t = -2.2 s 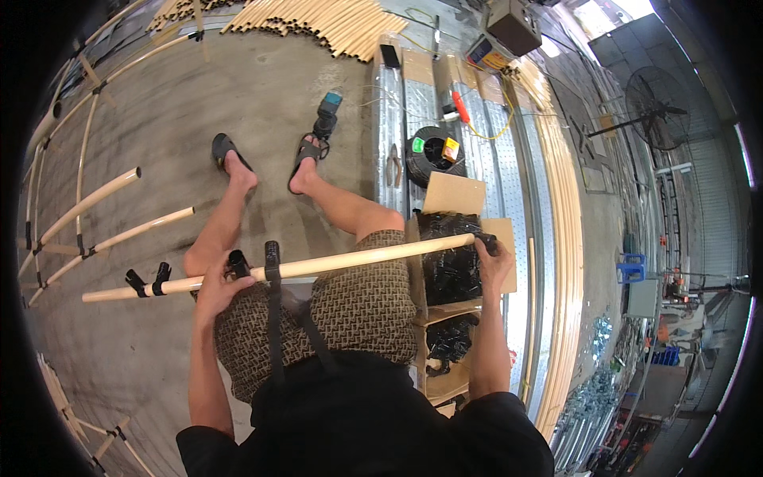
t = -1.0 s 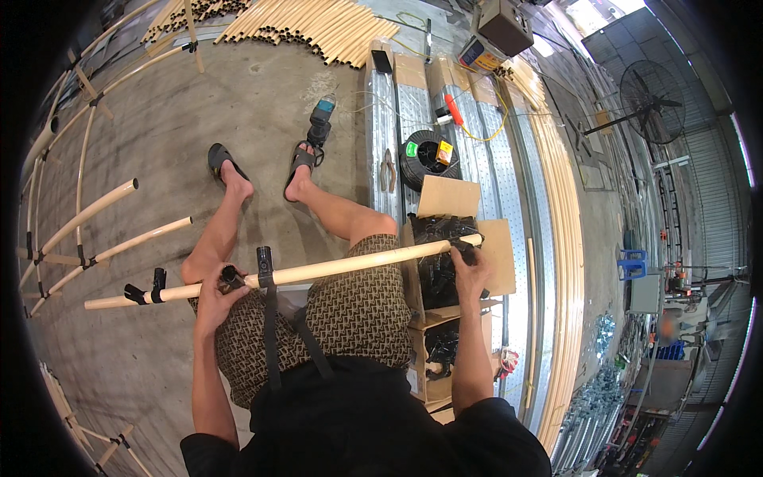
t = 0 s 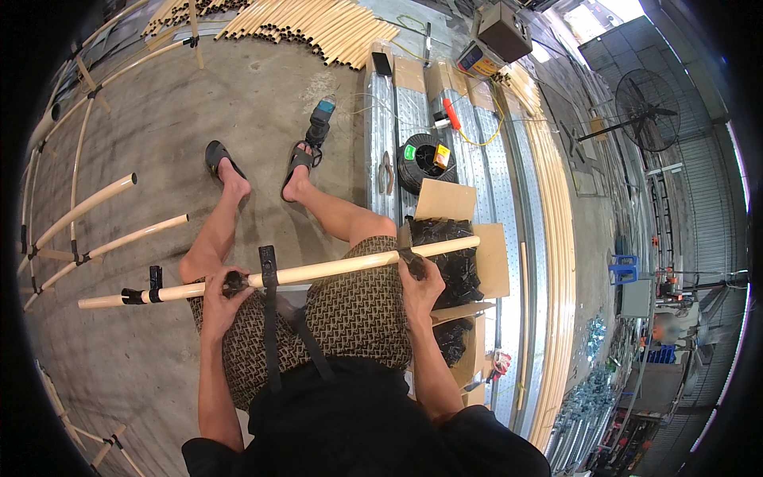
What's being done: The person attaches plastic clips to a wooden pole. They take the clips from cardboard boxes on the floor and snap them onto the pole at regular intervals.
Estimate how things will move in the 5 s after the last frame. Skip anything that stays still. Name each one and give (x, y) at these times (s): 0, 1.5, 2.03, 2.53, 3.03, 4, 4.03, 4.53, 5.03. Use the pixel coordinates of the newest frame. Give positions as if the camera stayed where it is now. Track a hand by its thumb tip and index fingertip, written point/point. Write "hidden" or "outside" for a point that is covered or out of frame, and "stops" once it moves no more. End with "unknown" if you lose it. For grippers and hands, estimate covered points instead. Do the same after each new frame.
left hand: (250, 291)/(242, 274) (251, 288)/(237, 260) (384, 268)/(376, 249) (357, 277)/(336, 269) (355, 277)/(336, 268) (356, 278)/(337, 268) (357, 278)/(337, 269) (356, 278)/(337, 270) (351, 277)/(331, 270)
right hand: (403, 262)/(416, 256) (403, 265)/(416, 260) (403, 265)/(416, 259) (401, 266)/(413, 261) (401, 265)/(413, 257) (403, 265)/(410, 252) (403, 265)/(410, 252) (402, 268)/(407, 254) (400, 274)/(396, 255)

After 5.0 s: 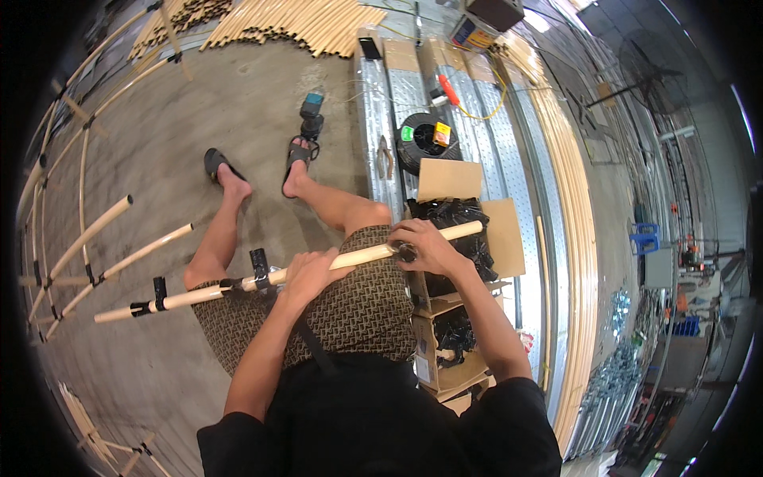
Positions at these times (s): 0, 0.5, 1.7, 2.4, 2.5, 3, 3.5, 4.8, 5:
long wooden pole with black clips: (296, 272) (314, 265) (301, 271) (286, 275) (285, 275) (291, 274) (293, 274) (302, 270) (301, 271)
left hand: (351, 269)/(330, 264) (341, 271)/(320, 264) (345, 271)/(324, 265) (353, 271)/(332, 263) (353, 271)/(332, 263) (353, 272)/(333, 263) (408, 268)/(404, 238) (408, 260)/(401, 238) (407, 259)/(401, 237)
right hand: (400, 261)/(394, 242) (391, 266)/(381, 242) (399, 260)/(387, 244) (400, 262)/(392, 242) (400, 261)/(392, 241) (398, 263)/(392, 241) (408, 264)/(396, 238) (401, 260)/(395, 265) (402, 258)/(396, 262)

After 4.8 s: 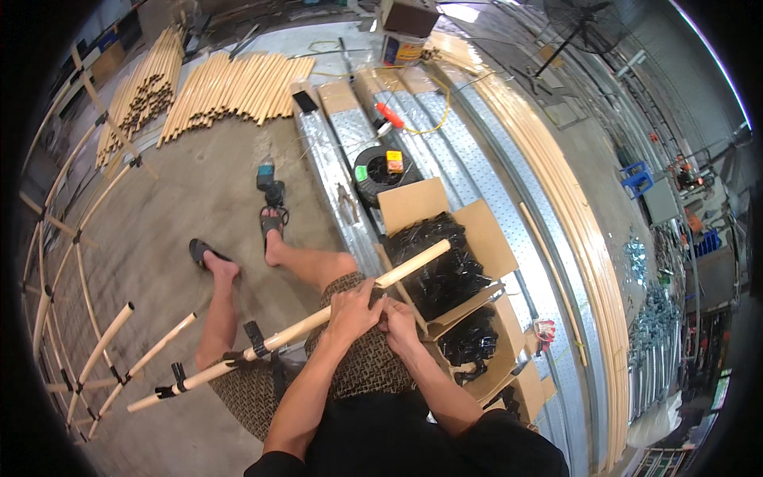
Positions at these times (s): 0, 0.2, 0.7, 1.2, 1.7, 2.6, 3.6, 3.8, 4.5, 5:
black plastic clip: (377, 298) (374, 298) (376, 297) (377, 296) (380, 296) (379, 291) (373, 287) (370, 285) (363, 282) (362, 280)
left hand: (384, 298)/(372, 279) (382, 297)/(371, 278) (384, 298)/(372, 279) (382, 299)/(370, 280) (384, 300)/(373, 284) (383, 297)/(371, 279) (380, 292)/(368, 280) (378, 291)/(364, 275) (374, 285)/(360, 272) (371, 284)/(357, 269)
right hand: (381, 298)/(377, 304) (380, 296)/(376, 302) (382, 298)/(376, 305) (381, 298)/(375, 305) (385, 298)/(377, 301) (380, 295)/(374, 291) (376, 297)/(374, 297) (370, 295)/(368, 296) (374, 293)/(371, 290) (366, 292)/(365, 294)

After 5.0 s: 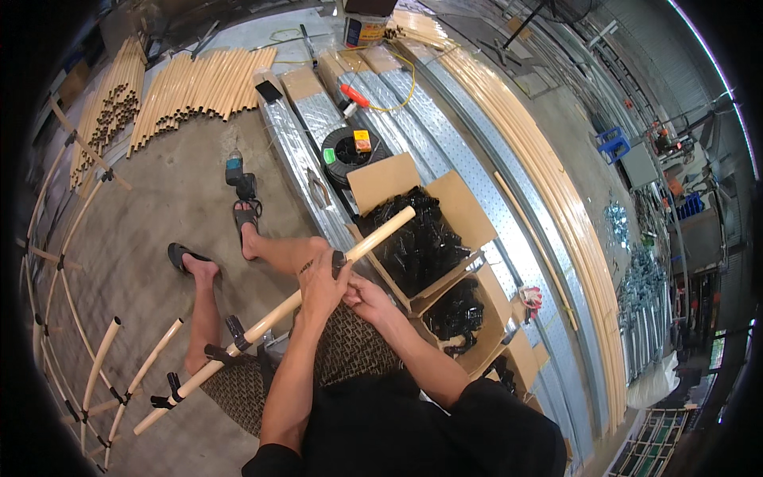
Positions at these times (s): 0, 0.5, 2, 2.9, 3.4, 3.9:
black plastic clip: (339, 261) (348, 277) hidden (363, 294) stops
black plastic clip: hidden hidden (415, 256) (390, 262) (379, 266) (365, 246)
left hand: (348, 264)/(333, 251) (353, 282)/(348, 264) (377, 278)/(377, 252) (371, 271)/(371, 255) (364, 272)/(368, 250) (355, 259)/(360, 254)
right hand: (345, 273)/(344, 275) (383, 308)/(383, 311) (409, 260)/(414, 252) (393, 273)/(390, 252) (386, 281)/(380, 251) (364, 262)/(370, 236)

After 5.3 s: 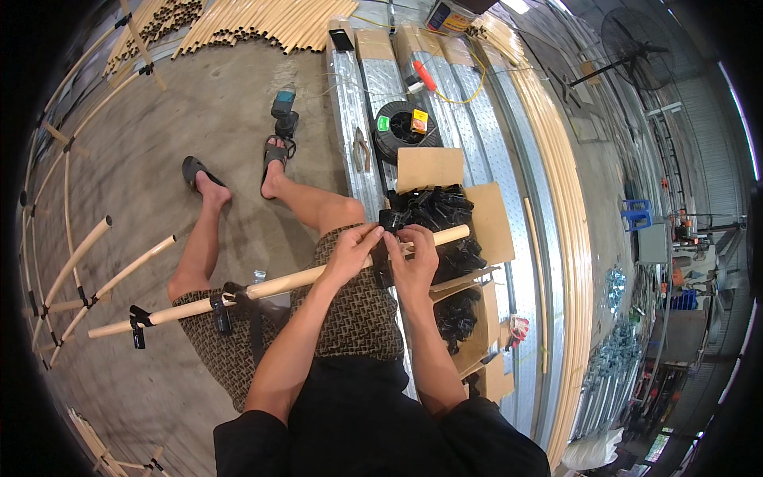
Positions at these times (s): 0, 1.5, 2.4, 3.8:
black plastic clip: (391, 222) (394, 234) (397, 230) (393, 242)
left hand: (380, 230)/(388, 232) (386, 243)/(387, 232) (387, 246)/(391, 233) (376, 243)/(381, 231)
right hand: (392, 240)/(401, 229) (399, 222)/(401, 224) (399, 237)/(408, 224) (387, 248)/(403, 233)

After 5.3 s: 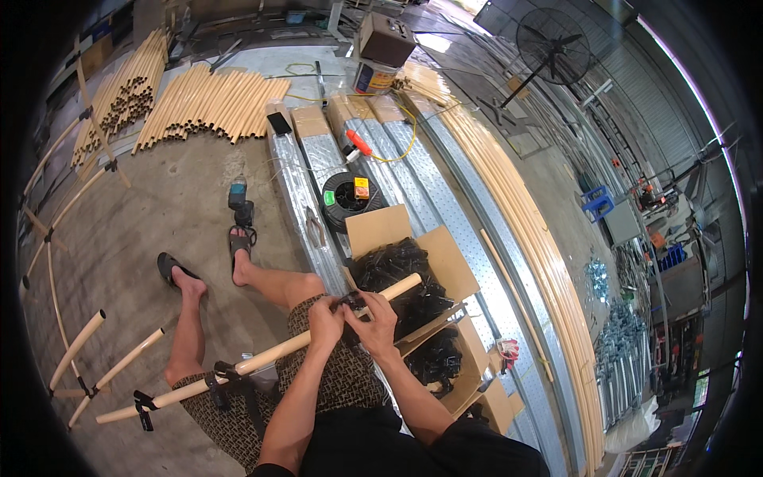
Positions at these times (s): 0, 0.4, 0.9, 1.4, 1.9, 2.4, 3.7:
black plastic clip: (351, 302) (383, 290) (404, 286) (436, 273) (431, 265) (432, 266) (422, 271)
left hand: (341, 305)/(338, 299) (351, 307)/(348, 303) (360, 314)/(355, 306) (365, 317)/(358, 310) stops
right hand: (347, 307)/(360, 291) (382, 294)/(392, 287) (404, 289)/(415, 281) (432, 274)/(441, 268) (426, 268)/(436, 262) (424, 270)/(433, 266) (412, 273)/(426, 270)

